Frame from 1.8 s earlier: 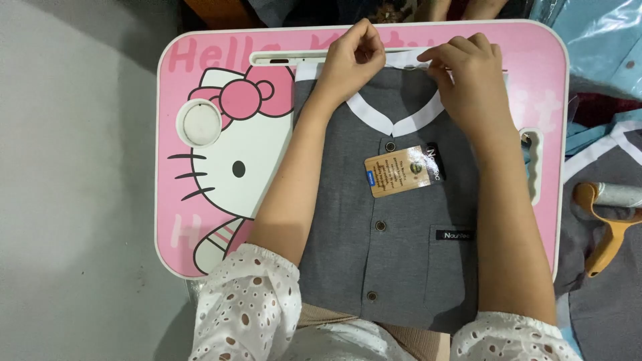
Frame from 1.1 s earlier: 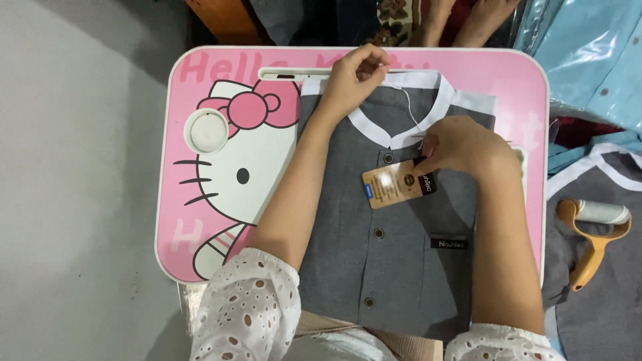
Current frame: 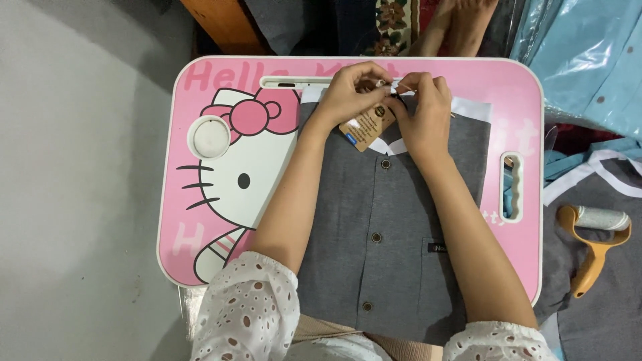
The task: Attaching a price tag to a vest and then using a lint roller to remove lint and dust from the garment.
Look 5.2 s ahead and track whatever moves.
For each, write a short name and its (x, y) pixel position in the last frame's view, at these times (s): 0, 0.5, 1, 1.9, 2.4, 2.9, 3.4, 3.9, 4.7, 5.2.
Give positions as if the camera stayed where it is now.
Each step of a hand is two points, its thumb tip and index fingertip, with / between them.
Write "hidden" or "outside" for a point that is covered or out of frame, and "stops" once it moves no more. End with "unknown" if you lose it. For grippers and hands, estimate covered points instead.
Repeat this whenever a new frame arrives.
thin metal hook needle: hidden hidden hidden (410, 100) (409, 101) (407, 114) (406, 112) (407, 113) hidden hidden
white tag string: (397, 89) (383, 75) (384, 74) (383, 79) (381, 76) (385, 82) (384, 83) (384, 84) hidden hidden
left hand: (387, 95)/(391, 80) (380, 89)/(387, 69) (380, 91)/(385, 63) (381, 93)/(387, 69) (382, 99)/(389, 75) (381, 97)/(387, 75) (381, 98)/(388, 76) (380, 99)/(387, 79) (390, 100)/(393, 88) (393, 92)/(394, 89)
right hand: (388, 101)/(403, 86) (411, 89)/(412, 79) (412, 91)/(403, 83) (397, 102)/(399, 97) (396, 103)/(399, 99) (415, 91)/(410, 91) (410, 97)/(406, 94) (407, 97)/(404, 95) (409, 96)/(406, 93) (414, 94)/(408, 91)

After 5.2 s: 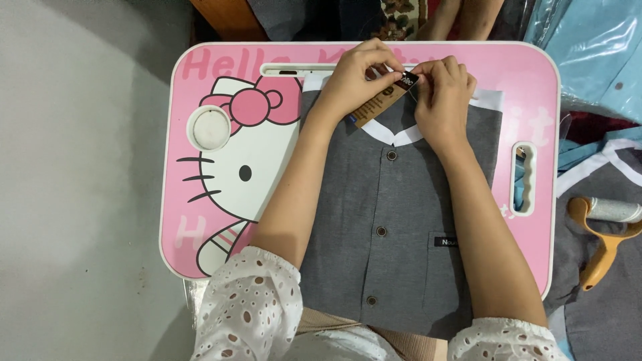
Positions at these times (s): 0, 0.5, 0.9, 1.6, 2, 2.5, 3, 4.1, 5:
brown and black hang tag: (382, 100) (385, 103) (385, 102) (379, 109) (375, 112) (381, 115) (385, 115) (381, 114) (377, 112)
white tag string: hidden hidden hidden (398, 70) (395, 73) (393, 78) (408, 93) (405, 72) (406, 72)
left hand: (400, 76)/(400, 72) (400, 78)/(401, 72) (399, 75)/(398, 71) (397, 73)/(395, 69) (393, 70)/(392, 67) (389, 73)/(396, 67) (392, 75)/(398, 63) (400, 80)/(400, 63) (389, 104)/(393, 78)
right hand: (421, 78)/(415, 74) (423, 83)/(415, 70) (424, 80)/(413, 68) (402, 76)/(413, 70) (400, 88)/(408, 79) (400, 91)/(406, 82) (441, 110)/(418, 103) (414, 79)/(415, 75) (414, 76)/(414, 71)

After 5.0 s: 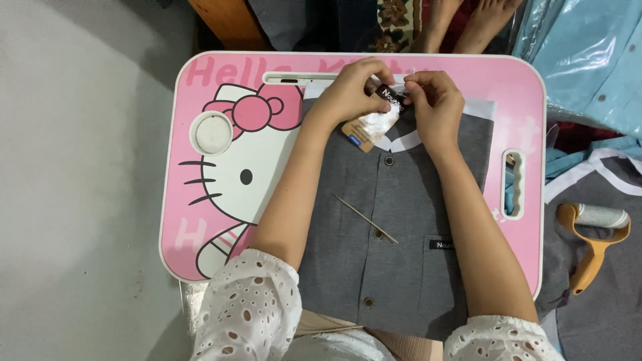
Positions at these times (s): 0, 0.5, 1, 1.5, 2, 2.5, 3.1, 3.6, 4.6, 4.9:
white tag string: (401, 82) (408, 76) (411, 74) (399, 77) (398, 79) (401, 83) (399, 88) (391, 83) (397, 79) (397, 77)
left hand: (385, 112)/(390, 87) (396, 101)/(405, 78) (399, 90)/(402, 86) (395, 74)/(397, 74) (393, 71)/(396, 73) (401, 97)/(399, 87) (398, 90)/(397, 86) (396, 87)/(395, 81) (398, 83)/(399, 76) (396, 79)/(394, 76)

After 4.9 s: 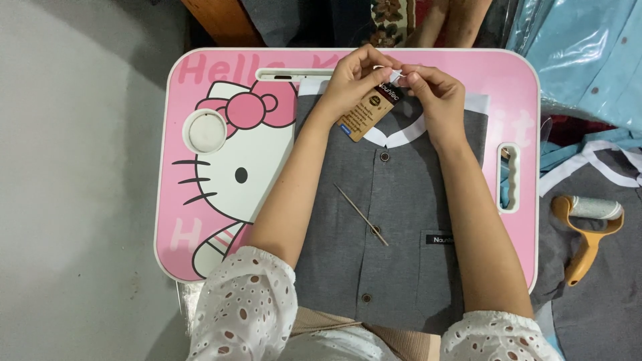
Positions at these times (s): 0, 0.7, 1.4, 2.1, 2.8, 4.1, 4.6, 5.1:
white tag string: (391, 71) (406, 70) (403, 80) (397, 84) stops
left hand: (391, 73)/(389, 69) (397, 83)/(397, 74) (397, 88)/(400, 71) (393, 76)/(392, 73) (396, 82)/(396, 75) stops
right hand: (409, 78)/(406, 69) (408, 79)/(419, 70) (403, 85)/(402, 74) (403, 88)/(408, 77) (404, 81)/(404, 78) (394, 89)/(398, 75) (397, 87)/(399, 81) (401, 89)/(401, 85)

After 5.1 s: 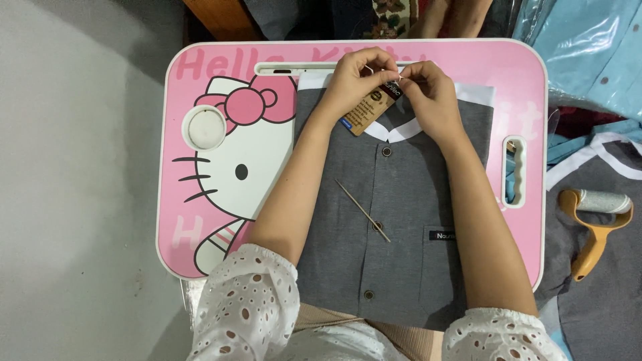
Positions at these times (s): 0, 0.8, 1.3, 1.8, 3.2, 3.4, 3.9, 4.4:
white tag string: (399, 76) (400, 73) (400, 71) (399, 71) (393, 92) (391, 91) hidden hidden
left hand: (396, 77)/(396, 72) (396, 78)/(396, 69) (389, 64)/(389, 63) (381, 56)/(381, 56) (390, 68)/(384, 63) (380, 52)/(385, 37) (374, 183)/(381, 174) (301, 72)/(305, 74)
right hand: (403, 83)/(403, 79) (405, 75)/(402, 78) (419, 67)/(414, 67) (419, 72)/(418, 76) (423, 67)/(420, 56) (432, 64)/(432, 51) (457, 45)/(440, 43) (418, 154)/(431, 118)

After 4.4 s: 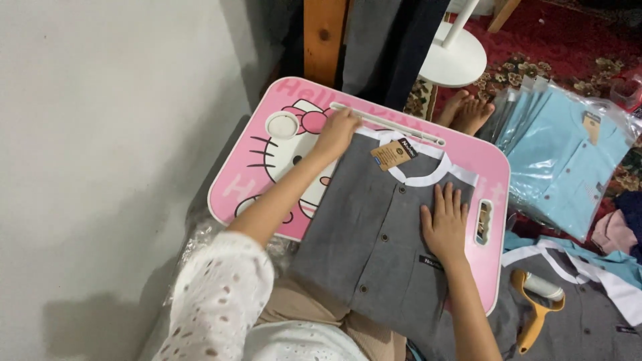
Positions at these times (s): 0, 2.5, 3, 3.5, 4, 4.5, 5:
brown and black hang tag: (393, 153) (393, 153) (393, 153) (393, 153) (393, 153) (393, 153) (487, 247)
folded gray vest with white trim: (389, 223) (389, 223) (389, 223) (389, 223) (389, 223) (414, 255) (418, 287)
clear plastic bag: hidden (105, 311) (367, 236) (362, 268) (359, 257) (361, 235) (362, 221)
left hand: (359, 124)/(360, 127) (125, 360)/(114, 324) (386, 243)/(404, 228) (401, 303)/(416, 265) (380, 325)/(372, 269) (304, 271)/(335, 250) (327, 180)/(339, 171)

